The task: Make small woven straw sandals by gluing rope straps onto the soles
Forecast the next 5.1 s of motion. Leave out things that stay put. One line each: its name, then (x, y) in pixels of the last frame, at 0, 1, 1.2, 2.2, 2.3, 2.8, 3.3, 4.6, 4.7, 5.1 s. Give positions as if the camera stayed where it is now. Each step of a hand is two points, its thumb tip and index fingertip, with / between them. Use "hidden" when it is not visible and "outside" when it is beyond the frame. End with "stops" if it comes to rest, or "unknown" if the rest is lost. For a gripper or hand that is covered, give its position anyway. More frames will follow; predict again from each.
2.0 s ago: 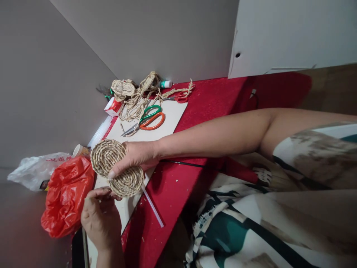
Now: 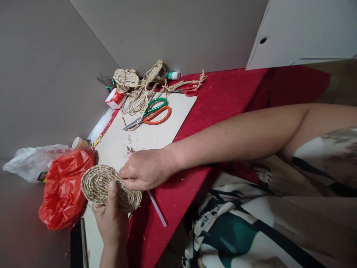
woven straw sandal sole: (111, 188) (109, 189) (111, 188) (102, 192) (104, 191) (98, 195) (101, 187) (99, 193) (101, 193) (106, 193)
left hand: (112, 182)/(108, 174) (115, 180)/(109, 176) (117, 180)/(112, 177) (107, 183)/(103, 179) (109, 183)/(106, 180) (103, 185)/(98, 181) (103, 187)/(101, 173) (113, 191)/(105, 179) (115, 190)/(108, 178) (106, 191)/(103, 177)
right hand: (124, 184)/(131, 184) (125, 186)/(130, 181) (130, 188)/(133, 184) (123, 189)/(127, 182) (125, 190)/(128, 183) (120, 188)/(129, 187) (122, 182)/(129, 185) (112, 192)/(130, 197) (117, 196)/(131, 197) (109, 176)/(125, 179)

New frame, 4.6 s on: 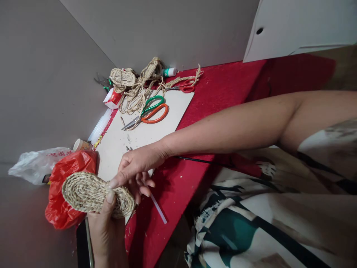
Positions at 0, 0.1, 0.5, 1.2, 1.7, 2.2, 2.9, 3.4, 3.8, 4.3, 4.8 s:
woven straw sandal sole: (98, 195) (100, 195) (106, 194) (112, 193) (110, 194) (112, 193) (122, 192) (130, 192) (117, 189) (119, 195) (116, 190)
left hand: (112, 192)/(104, 181) (114, 191)/(108, 179) (106, 192)/(103, 178) (115, 187)/(107, 175) (109, 187)/(106, 175) (114, 186)/(109, 172) (120, 188)/(119, 174) (129, 186)/(133, 178) (108, 188)/(110, 182) (106, 190)/(105, 188) (99, 186)/(101, 184)
right hand: (109, 194)/(128, 197) (114, 198)/(130, 197) (105, 179)/(123, 180) (116, 190)/(130, 184) (110, 187)/(123, 179) (105, 183)/(112, 175) (105, 184)/(100, 174) (111, 189)/(117, 182) (103, 186)/(109, 177) (108, 194)/(121, 183) (105, 191)/(111, 180)

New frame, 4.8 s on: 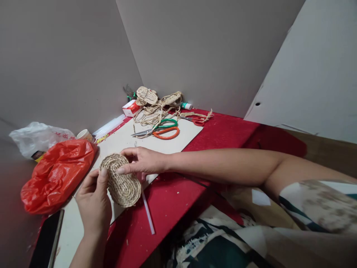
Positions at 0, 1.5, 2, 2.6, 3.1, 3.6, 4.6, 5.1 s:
woven straw sandal sole: (120, 180) (110, 141) (114, 133) (100, 146) (110, 147) (112, 144) (122, 144) (114, 136)
left hand: (107, 170)/(106, 170) (107, 152)/(105, 154) (112, 151)/(107, 147) (118, 152)/(118, 147) (119, 155)/(122, 150) (119, 153)/(123, 151) (126, 155)/(130, 154) (115, 150)/(116, 149)
right hand: (116, 175)/(119, 169) (117, 138)/(116, 134) (117, 140)/(118, 142) (115, 147)/(111, 147) (118, 149)/(118, 148) (115, 145)/(116, 143) (111, 133)/(115, 135) (113, 122)/(116, 127)

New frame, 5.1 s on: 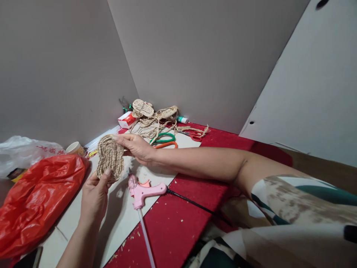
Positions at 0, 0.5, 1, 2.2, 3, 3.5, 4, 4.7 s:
woven straw sandal sole: (110, 159) (114, 153) (107, 165) (109, 194) (109, 194) (109, 194) (109, 194) (113, 185)
left hand: (111, 171)/(112, 167) (114, 176)/(105, 163) (89, 174)/(85, 169) (79, 175)/(70, 174) (112, 180)/(112, 173) (109, 182)/(108, 177) (102, 175)/(93, 177) (113, 190)/(112, 163)
right hand: (110, 140)/(113, 145) (115, 159)/(114, 157) (114, 167)/(107, 164) (111, 173)/(103, 170) (111, 173)/(102, 161) (111, 187)/(99, 171) (113, 171)/(102, 157) (121, 172)/(111, 160)

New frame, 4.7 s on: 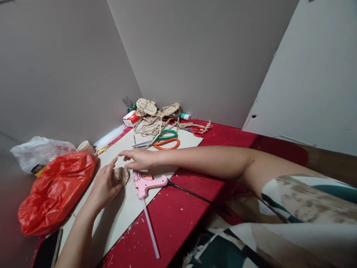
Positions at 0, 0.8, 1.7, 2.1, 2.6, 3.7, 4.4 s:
woven straw sandal sole: (119, 177) (99, 156) (109, 161) (109, 161) (104, 158) (119, 175) (119, 175)
left hand: (120, 183)/(118, 159) (71, 162)/(67, 155) (94, 162)/(85, 150) (90, 161)/(86, 153) (88, 162)/(82, 160) (91, 164)/(88, 159) (94, 170)/(91, 165)
right hand: (127, 167)/(117, 156) (116, 153)/(118, 151) (114, 165)/(114, 165) (116, 165)/(119, 166) (114, 164)/(112, 163) (119, 145)/(118, 143) (120, 148)/(119, 154)

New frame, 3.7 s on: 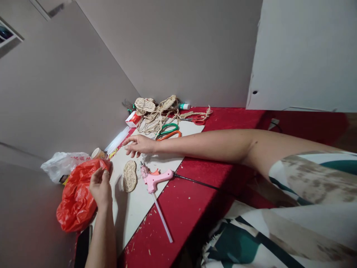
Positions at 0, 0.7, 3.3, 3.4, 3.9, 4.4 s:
woven straw sandal sole: (130, 176) (130, 176) (130, 176) (130, 176) (129, 175) (115, 168)
left hand: (104, 170)/(101, 166) (106, 174)/(104, 171) (125, 173)/(113, 172) (126, 175)/(114, 174) (130, 173)/(123, 174) (120, 173)/(115, 170)
right hand: (124, 149)/(123, 147) (125, 152)/(125, 157) (143, 156)/(131, 156) (143, 156)/(131, 156) (141, 161)/(132, 160) (138, 161)/(131, 158)

